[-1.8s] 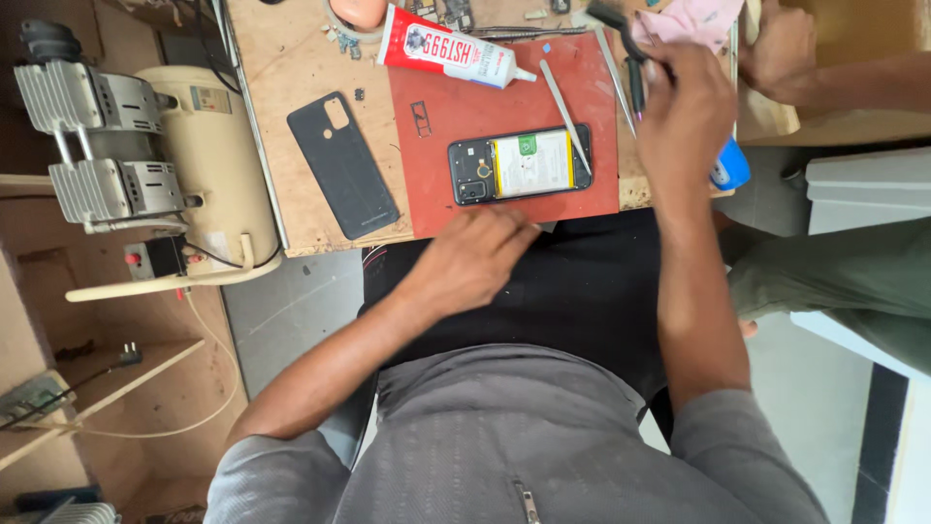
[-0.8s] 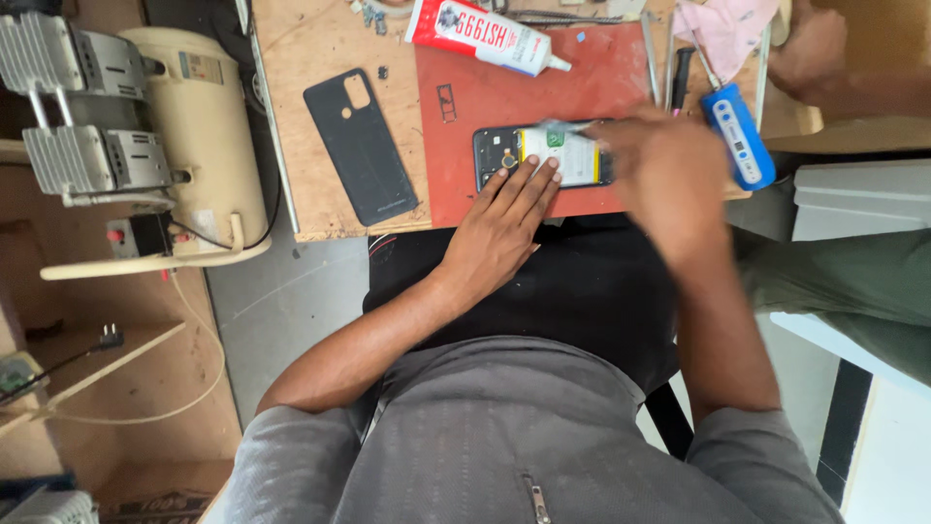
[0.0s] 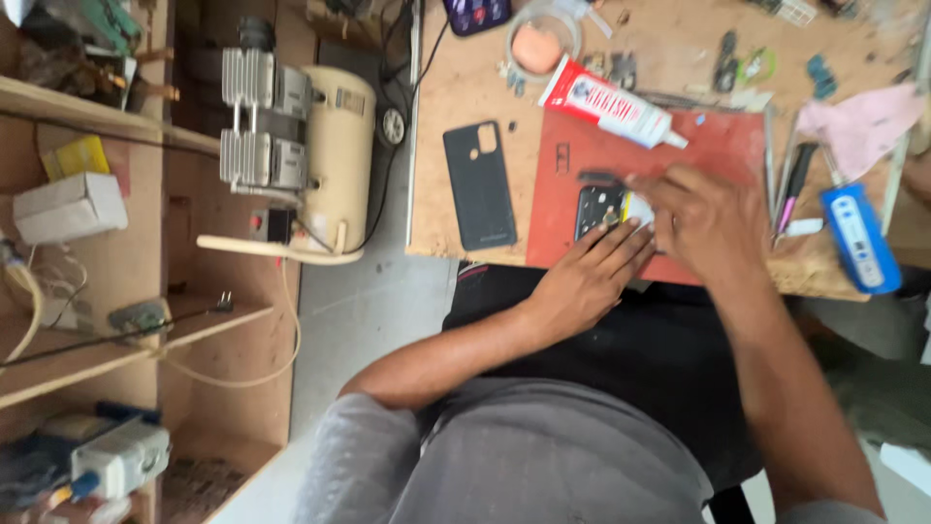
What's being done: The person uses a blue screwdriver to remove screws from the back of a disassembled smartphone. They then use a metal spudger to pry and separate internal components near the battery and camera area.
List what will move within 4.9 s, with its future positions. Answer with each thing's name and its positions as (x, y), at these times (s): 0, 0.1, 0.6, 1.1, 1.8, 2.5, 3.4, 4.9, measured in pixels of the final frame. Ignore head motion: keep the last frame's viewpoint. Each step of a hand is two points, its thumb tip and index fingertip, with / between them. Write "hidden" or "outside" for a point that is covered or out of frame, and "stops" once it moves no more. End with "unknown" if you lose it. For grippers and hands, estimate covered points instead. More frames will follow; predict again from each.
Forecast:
small black cleaning brush: (623, 182) (607, 209) (602, 203) (606, 197) (749, 206) (766, 240) (731, 282) (759, 285)
left hand: (617, 299)/(648, 246) (615, 306)/(642, 250) (621, 296)/(647, 254) (615, 295)/(649, 250) (617, 303)/(663, 239) (620, 301)/(664, 237) (627, 295)/(667, 231) (629, 283)/(664, 221)
right hand: (646, 208)/(621, 186) (647, 202)/(623, 194) (652, 212)/(629, 192) (652, 208)/(627, 188) (784, 222)/(764, 206) (798, 268)/(775, 228) (756, 325)/(739, 278) (780, 317)/(773, 286)

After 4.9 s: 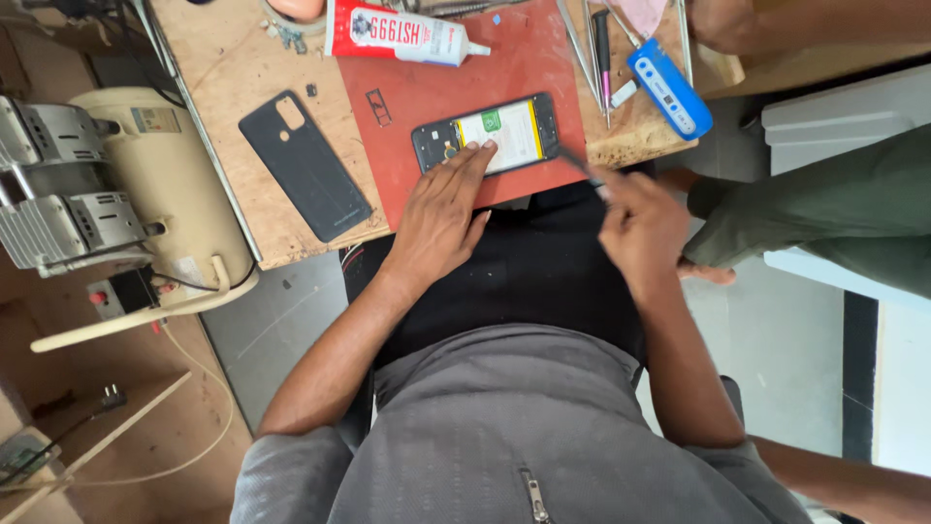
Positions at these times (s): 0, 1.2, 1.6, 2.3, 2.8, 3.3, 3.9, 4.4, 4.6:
small black cleaning brush: (592, 175) (488, 201) (469, 205) (481, 190) (481, 193) (459, 178) (436, 125) (400, 101) (400, 107)
left hand: (484, 218)/(484, 146) (501, 286)/(494, 280) (498, 282)/(491, 275) stops
right hand: (619, 196)/(602, 171) (513, 212)/(487, 197) (510, 208)/(483, 195) (523, 194)/(495, 185) (519, 214)/(489, 190) (488, 184)/(453, 166) (445, 148)/(432, 155) (421, 144)/(413, 153) (418, 147)/(414, 157)

